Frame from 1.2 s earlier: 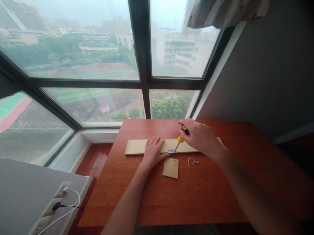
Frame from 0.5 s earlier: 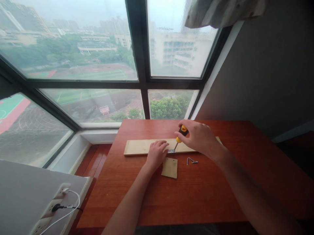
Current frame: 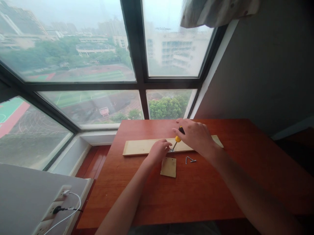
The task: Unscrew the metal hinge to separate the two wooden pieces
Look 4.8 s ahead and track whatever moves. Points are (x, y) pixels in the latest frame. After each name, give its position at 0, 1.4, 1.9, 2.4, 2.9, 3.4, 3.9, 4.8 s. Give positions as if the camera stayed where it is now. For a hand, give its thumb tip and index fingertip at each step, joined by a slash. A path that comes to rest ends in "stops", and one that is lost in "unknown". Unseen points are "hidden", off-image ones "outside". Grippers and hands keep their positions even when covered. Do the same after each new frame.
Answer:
yellow and black screwdriver: (178, 138) (176, 137) (176, 138) (177, 136) (199, 139) (206, 154) (195, 155) (196, 157)
metal hinge: (171, 151) hidden hidden (172, 152) (172, 153) (172, 160) (172, 163) (171, 163)
left hand: (168, 148)/(172, 147) (171, 150)/(173, 151) (173, 150)/(173, 151) (173, 149)/(173, 152) (171, 148)/(173, 149) (172, 154)/(172, 157) (171, 157)/(172, 159) (169, 154)/(170, 154)
right hand: (177, 129)/(177, 122) (176, 131)/(175, 124) (180, 134)/(173, 130) (181, 131)/(175, 123) (210, 136)/(207, 127) (218, 151)/(217, 144) (205, 153)/(205, 149) (206, 154)/(208, 152)

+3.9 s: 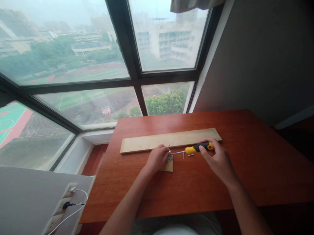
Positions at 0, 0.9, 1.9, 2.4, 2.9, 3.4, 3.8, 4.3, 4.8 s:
yellow and black screwdriver: (191, 149) (193, 152) (201, 155) (198, 154) (194, 154) (193, 153) (193, 154) (194, 153) (197, 151)
long wooden plank: (170, 140) (170, 140) (170, 140) (170, 140) (170, 140) (170, 140) (170, 140) (171, 140) (157, 140)
metal hinge: (170, 158) (169, 158) (169, 158) (169, 158) (169, 158) (175, 157) (180, 154) stops
single metal screw: hidden (168, 147) (186, 158) stops
left hand: (169, 153)/(170, 154) (167, 150)/(168, 150) (182, 155)/(181, 156) (165, 160)/(165, 159) (167, 163)/(167, 159) (173, 159)/(174, 158) (177, 157)/(179, 155) (175, 147)/(174, 137) (162, 143)/(160, 135)
right hand: (201, 147)/(201, 143) (203, 148)/(204, 145) (207, 156)/(202, 155) (201, 157)/(197, 156) (196, 155)/(193, 154) (195, 156)/(192, 155) (196, 156)/(193, 155) (196, 156)/(193, 155) (199, 154)/(196, 155)

